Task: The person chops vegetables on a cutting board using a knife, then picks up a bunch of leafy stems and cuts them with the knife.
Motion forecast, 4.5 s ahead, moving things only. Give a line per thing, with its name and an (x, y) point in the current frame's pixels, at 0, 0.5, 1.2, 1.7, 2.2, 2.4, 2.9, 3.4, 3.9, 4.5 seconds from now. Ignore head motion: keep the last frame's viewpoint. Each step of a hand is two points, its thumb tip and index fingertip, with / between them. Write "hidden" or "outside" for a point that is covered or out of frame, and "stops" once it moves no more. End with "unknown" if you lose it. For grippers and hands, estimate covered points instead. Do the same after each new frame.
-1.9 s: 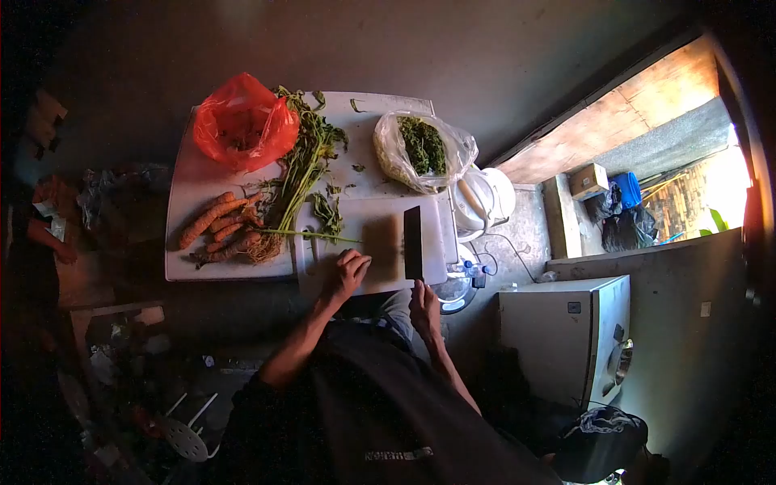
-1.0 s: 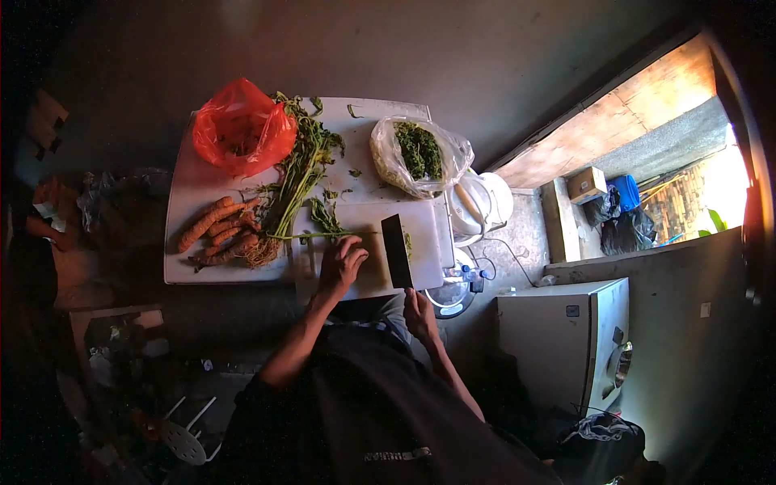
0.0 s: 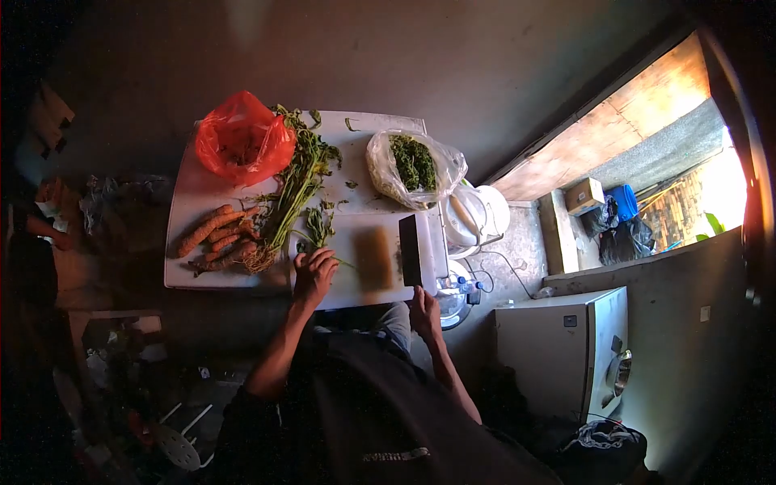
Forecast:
cleaver knife: (410, 252) (403, 253) (407, 258) (397, 263) (397, 263) (396, 260) (395, 253) (393, 247) stops
single celery stalk: (323, 252) (323, 251) (335, 258) stops
left hand: (335, 268)/(335, 264) (341, 268)/(343, 266) (376, 275)/(381, 272) stops
right hand: (419, 288)/(415, 305) (413, 287)/(411, 304) (414, 296)/(409, 312) (405, 302)/(404, 317) (406, 298)/(406, 314) (404, 296)/(404, 312) (402, 289)/(404, 300) (401, 282)/(402, 291) (397, 282)/(401, 294) (393, 281)/(397, 292)

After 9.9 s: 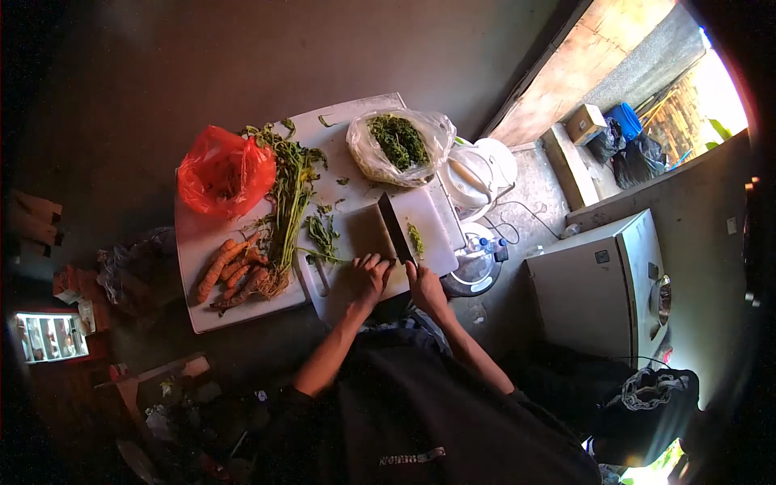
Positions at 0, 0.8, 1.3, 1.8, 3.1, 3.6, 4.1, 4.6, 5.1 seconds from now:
cleaver knife: (394, 229) (390, 223) (396, 235) (399, 236) (391, 230) (391, 234) (389, 236) (391, 231) (390, 245)
left hand: (391, 266)/(388, 265) (388, 271)/(387, 265) (386, 274)/(386, 265) (386, 277)/(390, 268) (386, 277)/(389, 264) (386, 277)/(384, 267) (383, 280)/(386, 269) (381, 276)/(380, 264) (371, 268)/(374, 262)
right hand: (408, 265)/(413, 275) (406, 258)/(413, 269) (413, 267)/(420, 281) (419, 267)/(426, 284) (408, 263)/(417, 276) (407, 268)/(414, 279) (405, 271)/(413, 283) (412, 261)/(420, 275) (408, 278)/(413, 289)

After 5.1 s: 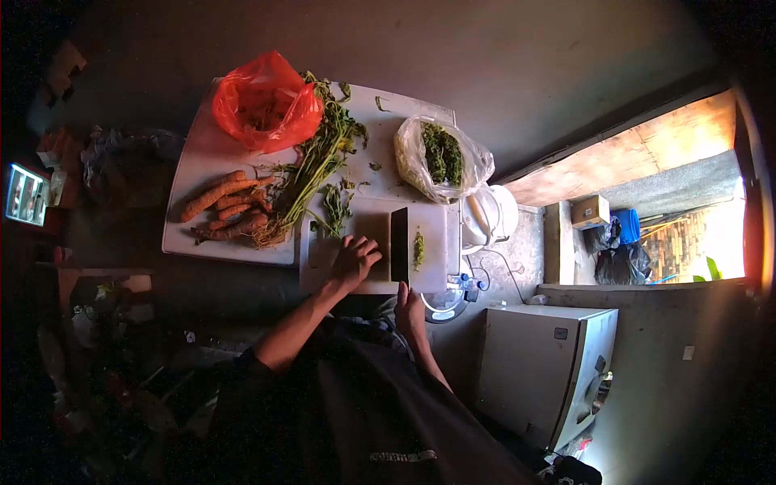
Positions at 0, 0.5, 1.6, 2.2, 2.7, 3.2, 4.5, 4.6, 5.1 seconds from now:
cleaver knife: (399, 246) (414, 241) (405, 240) (403, 230) stops
right hand: (405, 284)/(402, 295) (419, 279)/(417, 289) (407, 278)/(408, 290) (407, 267)/(407, 281) stops

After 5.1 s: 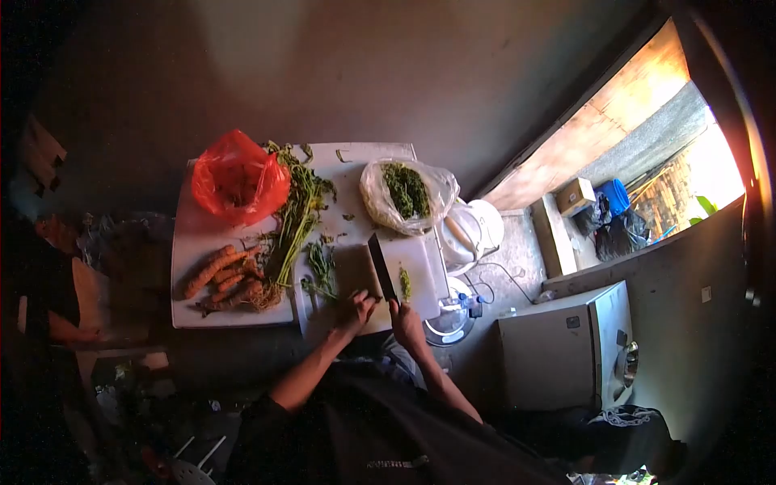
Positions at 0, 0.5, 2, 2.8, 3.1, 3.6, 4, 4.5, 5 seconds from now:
cleaver knife: (382, 268) (382, 268) (382, 264) (382, 267) (380, 264) (381, 267) (379, 266) (380, 267) (404, 273)
single celery stalk: (338, 298) (337, 297) (335, 299) (335, 301) (335, 300) (334, 301) (335, 304) (335, 310) (342, 321)
right hand: (393, 301)/(397, 310) (391, 303)/(397, 314) (391, 299)/(396, 310) (393, 300)/(399, 313) (390, 297)/(396, 310) (391, 298)/(397, 310) (390, 298)/(395, 311) (392, 298)/(397, 309) (420, 303)/(423, 315)

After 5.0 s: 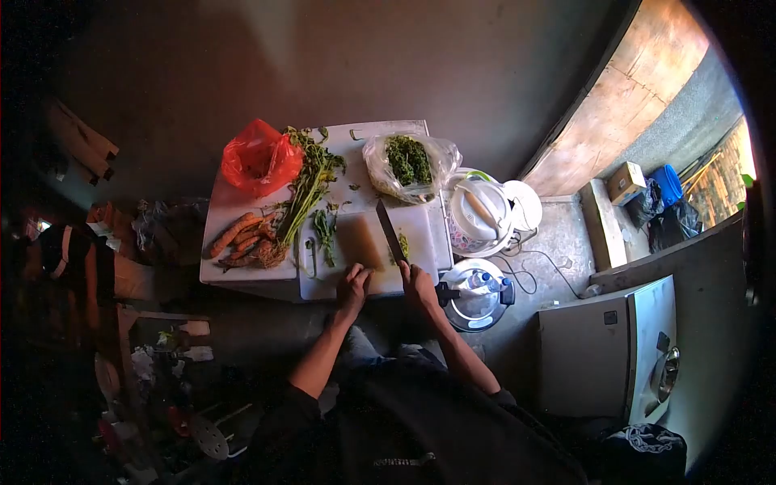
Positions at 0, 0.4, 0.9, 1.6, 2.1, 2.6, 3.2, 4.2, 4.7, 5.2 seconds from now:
cleaver knife: (389, 233) (381, 247) (377, 246) (372, 233) (370, 229) (370, 231) (374, 240) (385, 234) (390, 227) (396, 233)
left hand: (368, 275)/(371, 271) (365, 277)/(369, 272) (365, 275)/(366, 273) (366, 275)/(366, 271) (367, 272)/(368, 269) (366, 272)/(369, 265) (370, 273)/(368, 272) (370, 272)/(370, 269) (376, 264)/(376, 261) (380, 259)/(380, 256)
right hand: (403, 264)/(410, 278) (393, 278)/(400, 293) (388, 277)/(395, 291) (381, 263)/(389, 276) (380, 259)/(388, 273) (381, 261)/(388, 274) (382, 271)/(392, 284) (396, 263)/(401, 275) (400, 259)/(405, 273) (404, 266)/(408, 282)

